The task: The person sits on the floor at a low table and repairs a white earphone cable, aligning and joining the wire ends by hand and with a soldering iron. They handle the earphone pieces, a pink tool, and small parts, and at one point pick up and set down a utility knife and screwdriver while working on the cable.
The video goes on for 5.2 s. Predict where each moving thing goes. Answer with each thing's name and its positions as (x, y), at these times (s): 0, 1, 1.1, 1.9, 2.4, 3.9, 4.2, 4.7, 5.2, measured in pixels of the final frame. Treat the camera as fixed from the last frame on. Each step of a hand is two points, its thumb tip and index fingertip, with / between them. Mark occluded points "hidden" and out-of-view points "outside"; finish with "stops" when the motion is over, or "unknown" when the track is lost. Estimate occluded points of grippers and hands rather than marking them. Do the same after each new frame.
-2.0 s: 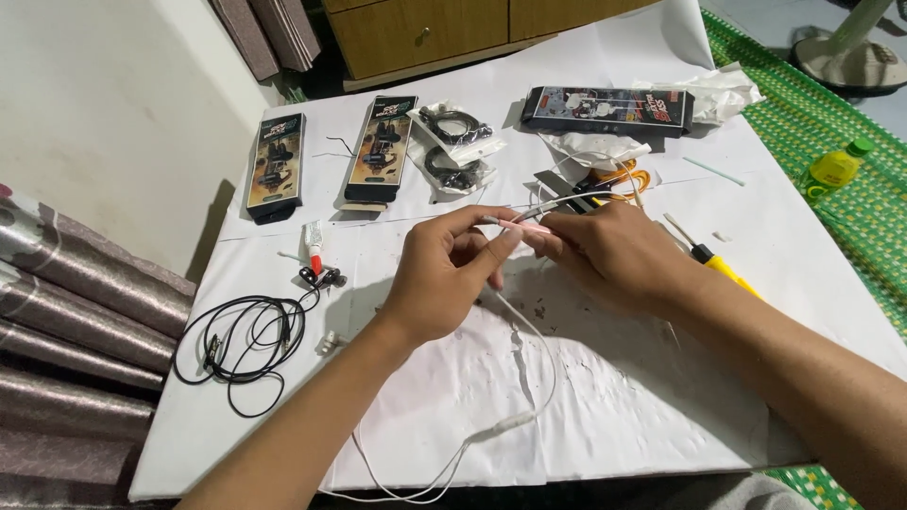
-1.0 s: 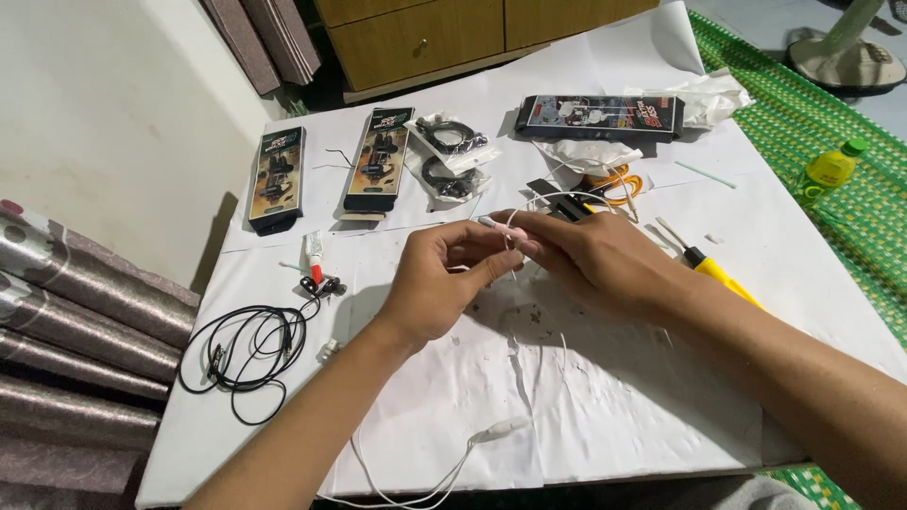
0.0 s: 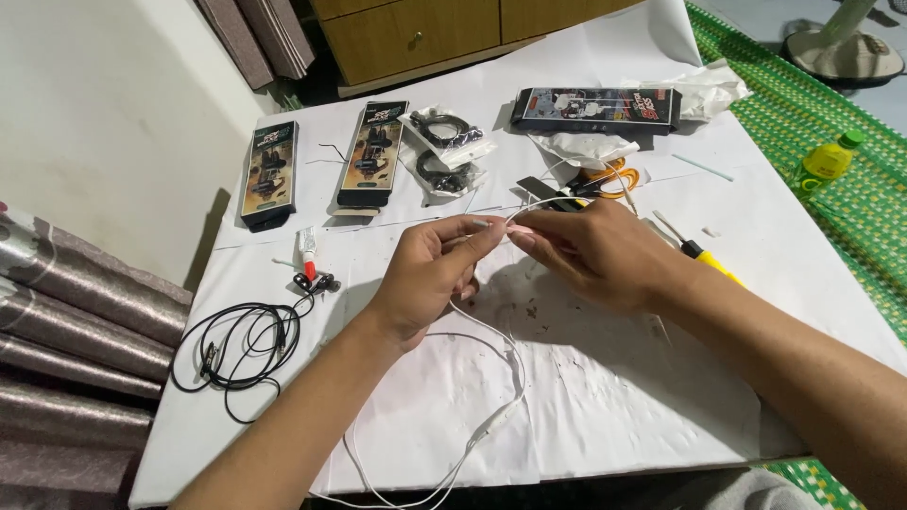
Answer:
slim pink tool: (516, 229) (507, 229) (507, 230) (543, 170) (520, 202) (505, 222) (506, 214) stops
left hand: (503, 228)/(509, 229) (491, 224)/(494, 244) (490, 225)/(493, 249) (481, 228)/(488, 250) (489, 243)/(476, 263) (506, 290)/(491, 301) (507, 296)/(496, 303) (508, 308)/(501, 306) (515, 329)/(512, 327)
right hand: (522, 239)/(507, 239) (517, 240)/(501, 222) (519, 237)/(495, 208) (555, 175)/(535, 207) (534, 202)/(566, 273) (517, 231)/(506, 227) (520, 225)/(508, 216) (523, 217)/(521, 221) (527, 223)/(528, 228)

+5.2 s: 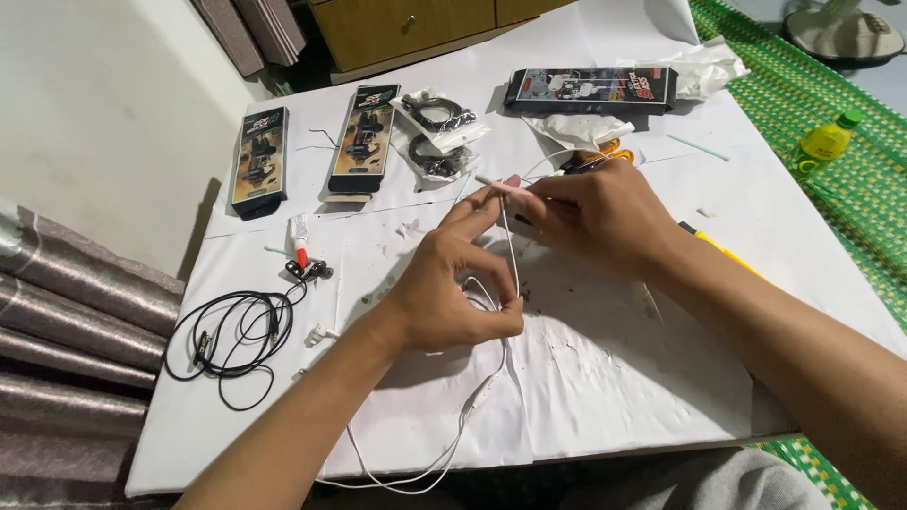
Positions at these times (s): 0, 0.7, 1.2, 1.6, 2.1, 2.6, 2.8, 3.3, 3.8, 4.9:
white earphone cable: (505, 347) (507, 351) (501, 335) (503, 337) (500, 334) (502, 331) (503, 329) (502, 331) (499, 328) (498, 312)
slim pink tool: (506, 190) (507, 194) (501, 203) (499, 203) (501, 205) (506, 204) (507, 201) (507, 191) (511, 194) (541, 273)
left hand: (514, 310)/(511, 308) (513, 322)/(518, 318) (500, 223)/(485, 288) (495, 238)/(511, 285) (511, 243)/(525, 280) (514, 231)/(535, 259) (510, 237)/(531, 267) (503, 230)/(524, 256) (501, 231)/(523, 249) (509, 234)/(495, 214)
right hand: (526, 202)/(527, 208) (524, 208)/(522, 204) (522, 221)/(514, 227) (519, 212)/(517, 234) (516, 216)/(517, 236) (518, 214)/(522, 232) (523, 213)/(529, 226) (524, 207)/(529, 214) (524, 207)/(532, 216) unknown

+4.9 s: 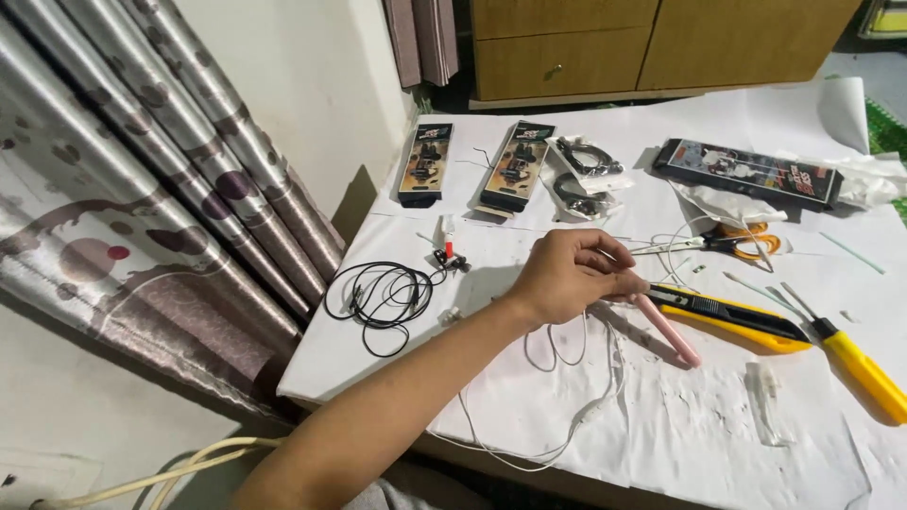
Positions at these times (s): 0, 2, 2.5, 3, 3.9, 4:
white earphone cable: (612, 354) (615, 349) (622, 351) (626, 351) (624, 349) (616, 333)
slim pink tool: (666, 329) (668, 322) (674, 327) (676, 324) (676, 324) (674, 309)

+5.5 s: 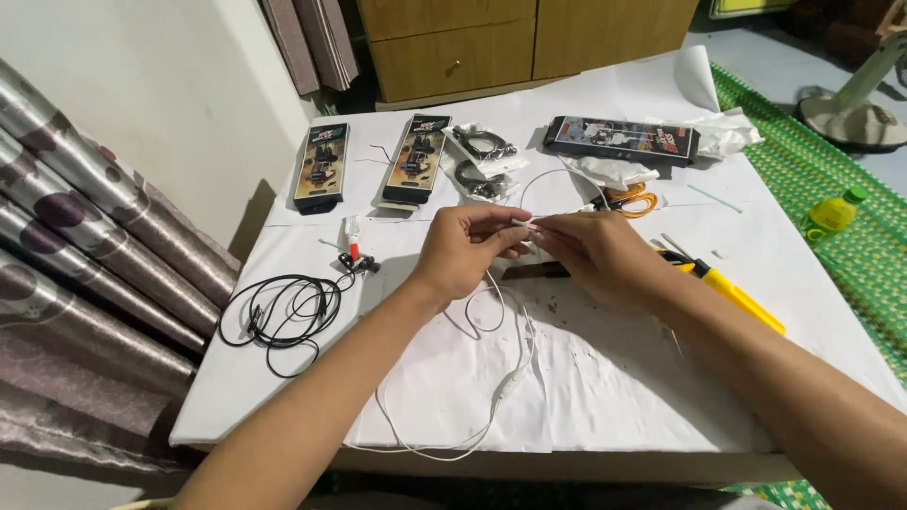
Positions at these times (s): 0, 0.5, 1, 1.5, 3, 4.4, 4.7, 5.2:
left hand: (527, 234)/(529, 217) (521, 216)/(521, 212) (524, 213)/(520, 220) (524, 218)/(520, 224) (519, 219)/(512, 224) (526, 239)/(528, 228) (526, 241)/(528, 231) (525, 232)/(524, 225)
right hand: (542, 244)/(533, 237) (544, 236)/(538, 248) (546, 239)/(543, 248) (542, 239)/(544, 248) (542, 236)/(542, 250) (545, 243)/(543, 257) (545, 239)/(541, 258) (542, 240)/(538, 242)

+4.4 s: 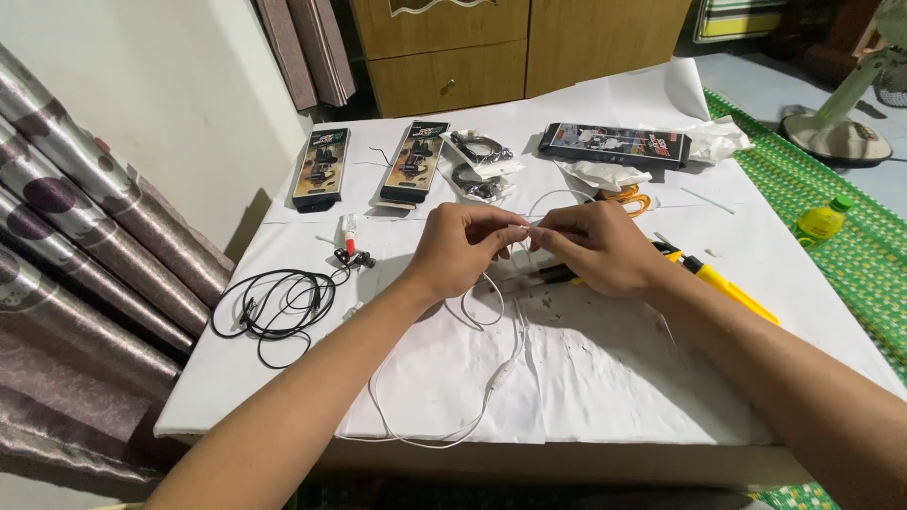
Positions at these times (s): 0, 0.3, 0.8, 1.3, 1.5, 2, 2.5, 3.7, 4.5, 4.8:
left hand: (522, 233)/(525, 223) (523, 235)/(524, 226) (522, 226)/(521, 221) (521, 234)/(521, 225) (521, 232)/(523, 229) (519, 224)/(522, 239) (516, 218)/(517, 245) (513, 213)/(514, 213) (520, 225)/(522, 215) (519, 219)/(519, 213)
right hand: (541, 236)/(540, 253) (542, 232)/(538, 254) (539, 233)/(535, 238) (541, 238)/(533, 241) (539, 240)/(532, 238) (539, 241)/(529, 230) (538, 243)/(525, 225) (538, 233)/(534, 222) stops

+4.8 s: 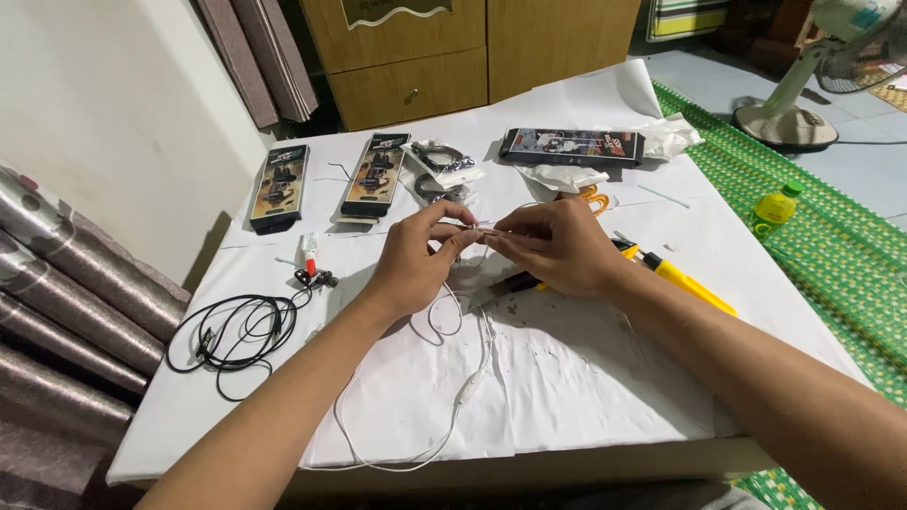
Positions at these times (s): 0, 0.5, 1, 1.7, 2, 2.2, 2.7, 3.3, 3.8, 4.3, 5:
right hand: (496, 240)/(493, 236) (506, 221)/(500, 233) (501, 231)/(497, 239) (501, 239)/(499, 233) stops

